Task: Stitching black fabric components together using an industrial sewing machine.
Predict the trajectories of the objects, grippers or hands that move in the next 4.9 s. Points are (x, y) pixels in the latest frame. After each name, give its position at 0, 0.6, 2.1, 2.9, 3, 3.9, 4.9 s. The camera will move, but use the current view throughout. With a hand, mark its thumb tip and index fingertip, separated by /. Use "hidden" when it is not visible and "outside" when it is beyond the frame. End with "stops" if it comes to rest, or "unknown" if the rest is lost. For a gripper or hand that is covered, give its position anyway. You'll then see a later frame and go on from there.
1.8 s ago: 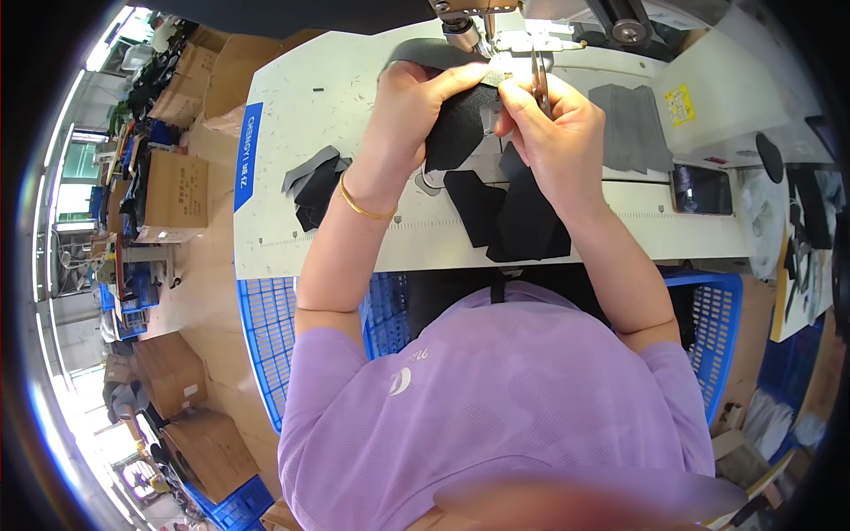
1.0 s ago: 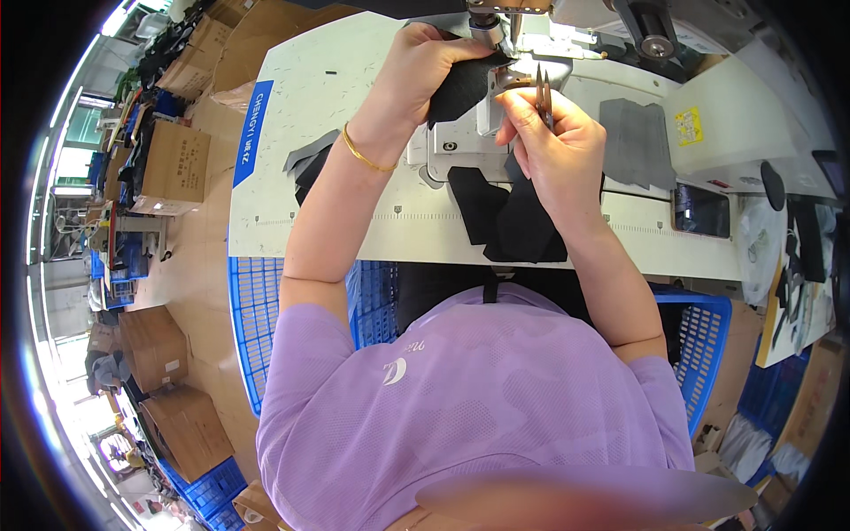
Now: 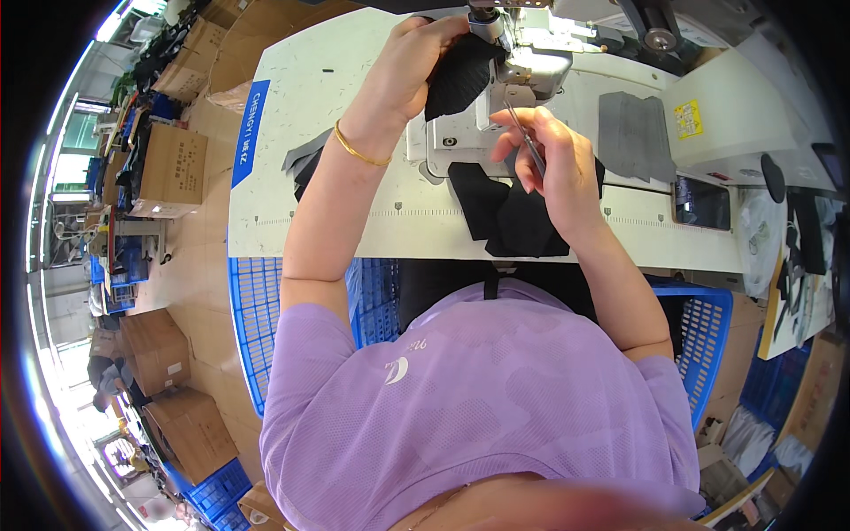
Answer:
metal thread snips: (526, 137) (487, 152) (553, 178) (577, 162) (583, 159) (570, 154) (540, 172)
black fabric piece with gray strip attached: (460, 69) (418, 146) (337, 156) stops
black fabric piece: hidden hidden hidden (532, 183) (534, 181) (517, 159) (489, 179)
black fabric piece: hidden hidden hidden hidden hidden (528, 191) (515, 214)
left hand: (469, 27)/(477, 24) (425, 126)/(420, 135) (525, 206)/(507, 161) (527, 211)/(528, 164) (527, 213)/(533, 174) (508, 216)/(507, 206) (465, 172)/(472, 170)
right hand: (529, 117)/(502, 135) (486, 162)/(501, 149) (548, 187)/(560, 172) (557, 160)/(557, 161) (563, 157)/(558, 160) (554, 149)/(541, 149) (516, 172)/(519, 167)

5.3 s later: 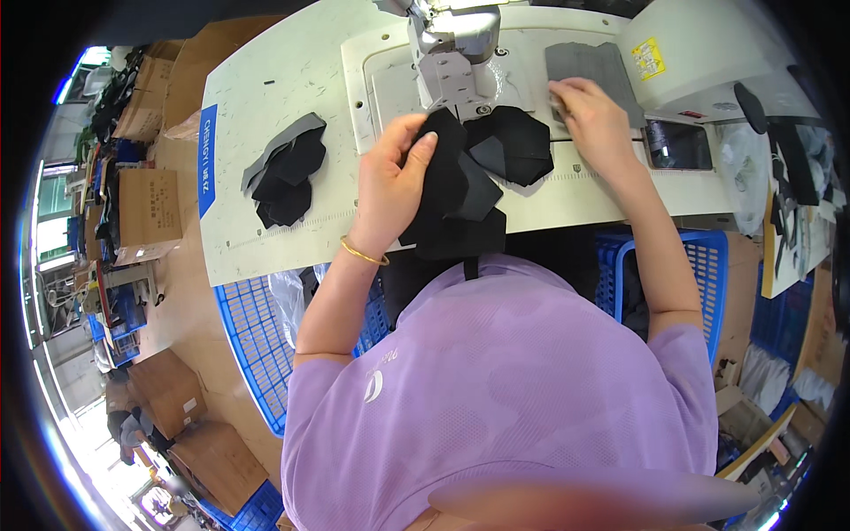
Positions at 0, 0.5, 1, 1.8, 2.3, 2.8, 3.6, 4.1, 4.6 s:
metal thread snips: (559, 105) (537, 49) (614, 108) (500, 123) (507, 134) (505, 136) (512, 171) (510, 142) (503, 48)
black fabric piece: (440, 157) (437, 170) (387, 148) (455, 189) (453, 190) (450, 192) (452, 196) (447, 173) (413, 97)
gray fabric strip: (579, 69) (560, 91) (517, 124) (394, 166) (378, 151) (380, 144) (385, 150) (371, 116) (352, 30)
left hand: (429, 133)/(429, 127) (437, 158)/(440, 150) (377, 138)/(380, 122) (440, 149)/(447, 122) (432, 121)/(432, 119) (431, 122)/(430, 122) (430, 128)/(433, 128) (423, 98)/(423, 95) (414, 27)/(423, 37)
right hand: (575, 103)/(563, 85) (545, 57)/(536, 39) (568, 122)/(554, 102) (465, 131)/(475, 131) (464, 138)/(474, 137) (464, 142)/(473, 146) (474, 165)/(483, 154) (466, 134)/(474, 133) (458, 51)/(449, 69)

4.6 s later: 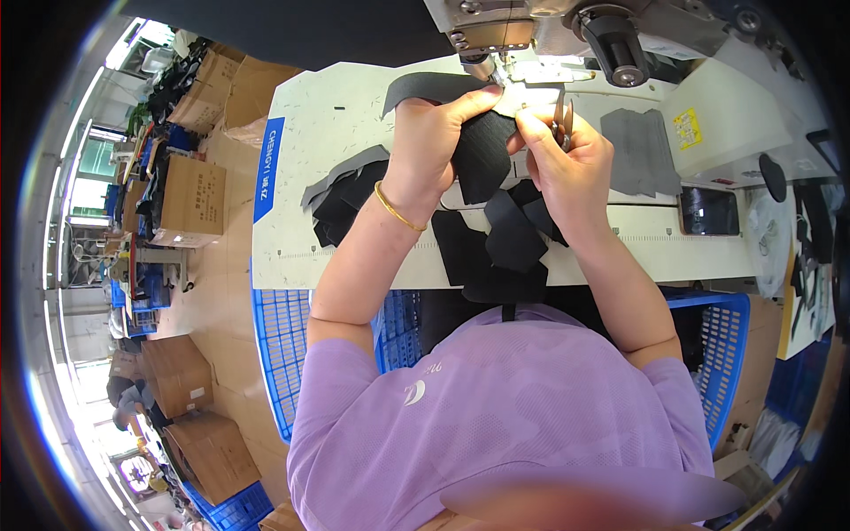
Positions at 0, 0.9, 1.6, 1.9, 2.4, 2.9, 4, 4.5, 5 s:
metal thread snips: (563, 119) (552, 120) (544, 126) (535, 129) (529, 144) (507, 168) (476, 182) (560, 206) (549, 213)
black fabric piece: (482, 153) (463, 151) (458, 128) (459, 120) (460, 119) (462, 120) (422, 217) (360, 207) (360, 207)
gray fabric strip: (441, 88) (457, 79) (444, 62) (441, 60) (441, 59) (441, 57) (381, 166) (347, 181) (347, 181)
left hand: (488, 88)/(495, 98) (485, 100)/(492, 99) (484, 77)/(487, 73) (476, 79)/(480, 72) (474, 75)/(479, 67) (469, 67)/(474, 63) (415, 173)/(401, 177) (408, 207)/(388, 193) (508, 226)/(489, 211)
right hand: (526, 118)/(516, 132) (519, 118)/(507, 146) (508, 129)/(497, 136) (503, 132)/(492, 140) (498, 149)/(490, 159) (494, 173)/(487, 174) (479, 192)/(496, 191) (539, 210)/(551, 193) (539, 215)/(538, 196)

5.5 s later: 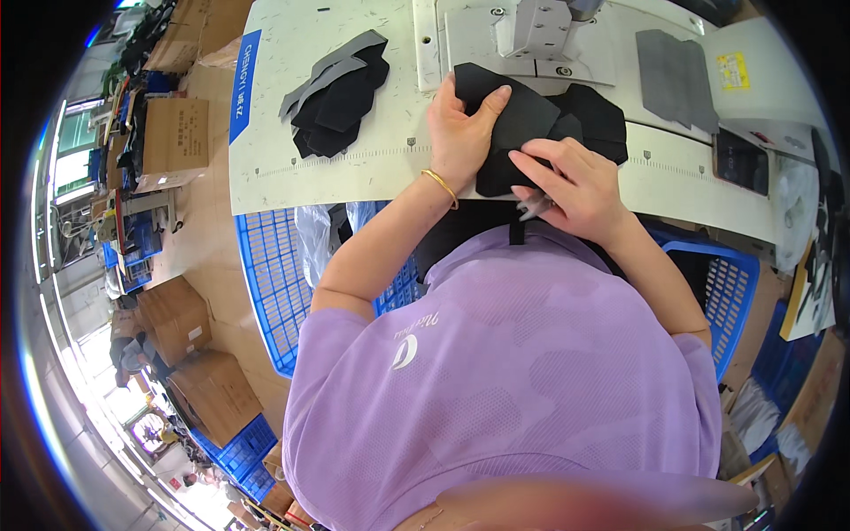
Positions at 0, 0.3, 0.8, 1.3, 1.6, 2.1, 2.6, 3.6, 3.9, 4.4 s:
metal thread snips: (534, 206) (531, 187) (507, 196) (575, 114) (604, 103) (653, 53) (644, 9) (607, 94) (604, 98) (606, 112)
black fabric piece: (511, 109) (467, 90) (493, 98) (513, 83) (527, 96) (516, 98) (505, 98) (526, 126) stops
gray fabric strip: (665, 78) (665, 78) (665, 78) (665, 78) (665, 78) (665, 78) (643, 52) (461, 79) (466, 77) (465, 73)
black fabric piece: (502, 177) (516, 149) (509, 162) (525, 174) stops
left hand: (507, 88)/(490, 81) (466, 68)/(469, 67) (476, 72)/(472, 63) (484, 94)/(500, 80) (541, 83)/(524, 63) (515, 73)/(505, 76) (503, 67)/(498, 65) (523, 68)/(523, 61) (520, 65)/(523, 61) (516, 57)/(520, 56)
right hand: (529, 187)/(522, 158) (537, 182)/(524, 153) (517, 173)/(500, 152) (536, 110)/(530, 92) (567, 101)/(558, 102) (648, 46)/(645, 31) (645, 16)/(647, 3) (559, 73)/(568, 76) (556, 93)/(556, 94) (579, 107)/(563, 117)

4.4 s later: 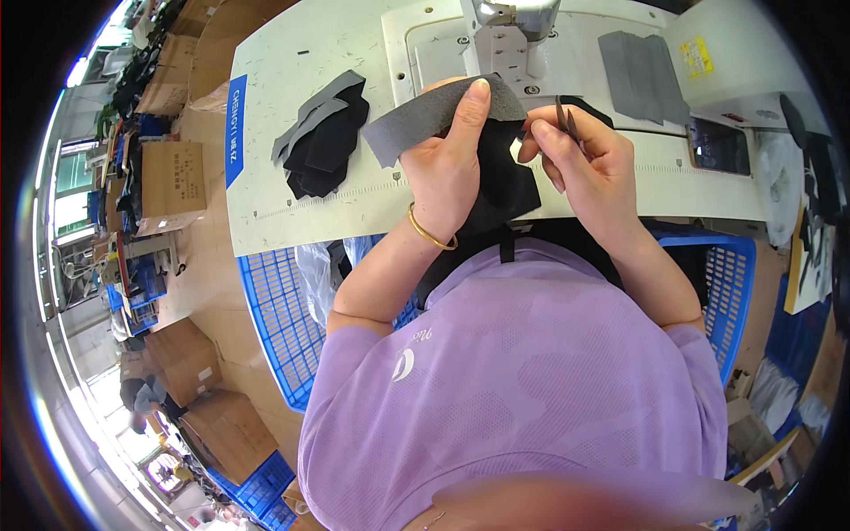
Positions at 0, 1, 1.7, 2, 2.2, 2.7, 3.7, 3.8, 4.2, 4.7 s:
metal thread snips: (567, 126) (552, 47) (552, 30) (552, 28) (550, 30) (542, 37) (528, 67) (522, 73) (514, 104) (484, 100)
black fabric piece: (495, 157) (470, 67) (469, 38) (464, 40) (454, 44) (436, 25) (436, 21) (432, 20) (418, 28) (437, 158)
gray fabric strip: (429, 113) outside outside outside outside outside outside outside outside (391, 92)
left hand: (477, 88)/(482, 85) (470, 12)/(474, 23) outside/(478, 1) outside/(475, 2) (468, 3)/(474, 5) outside outside outside outside (438, 97)/(435, 87)
right hand: (540, 126)/(528, 137) (511, 44)/(509, 63) (508, 30)/(503, 50) (508, 29)/(502, 51) (506, 29)/(499, 49) (497, 36)/(484, 47) (490, 67)/(483, 79) (490, 73)/(482, 85) (528, 83)/(490, 100) (483, 115)/(496, 92)

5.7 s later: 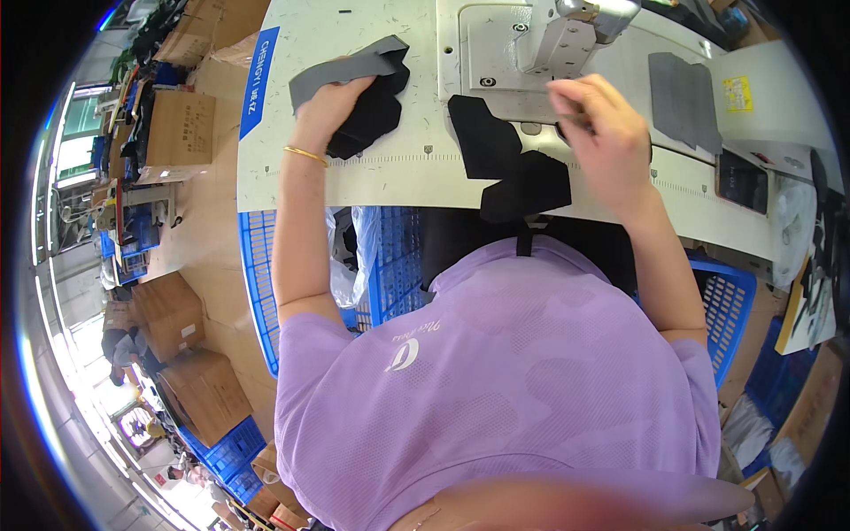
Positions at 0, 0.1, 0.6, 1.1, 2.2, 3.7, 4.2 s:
metal thread snips: (574, 117) (602, 128) (519, 203) (643, 88) (622, 100) (637, 128) (631, 122)
black fabric piece: (369, 112) (386, 98) stops
gray fabric strip: (341, 69) (346, 79) (355, 80) stops
black fabric piece: (482, 138) (482, 138) (487, 136) (441, 117) (563, 130) (558, 143) (556, 141)
gray fabric strip: (673, 100) (673, 100) (673, 100) (673, 100) (524, 128) (499, 79) (498, 75)
left hand: (366, 75)/(358, 73) (321, 83)/(309, 72) (476, 119)/(448, 124) (425, 82)/(423, 73) (542, 94)/(543, 76) (552, 75)/(545, 64) (553, 72)/(553, 66)
right hand: (561, 112)/(558, 91) (588, 128)/(586, 108) (526, 190)/(519, 175) (650, 94)/(640, 75) (574, 90)/(580, 91) (611, 92)/(608, 94) (587, 111)/(580, 119)

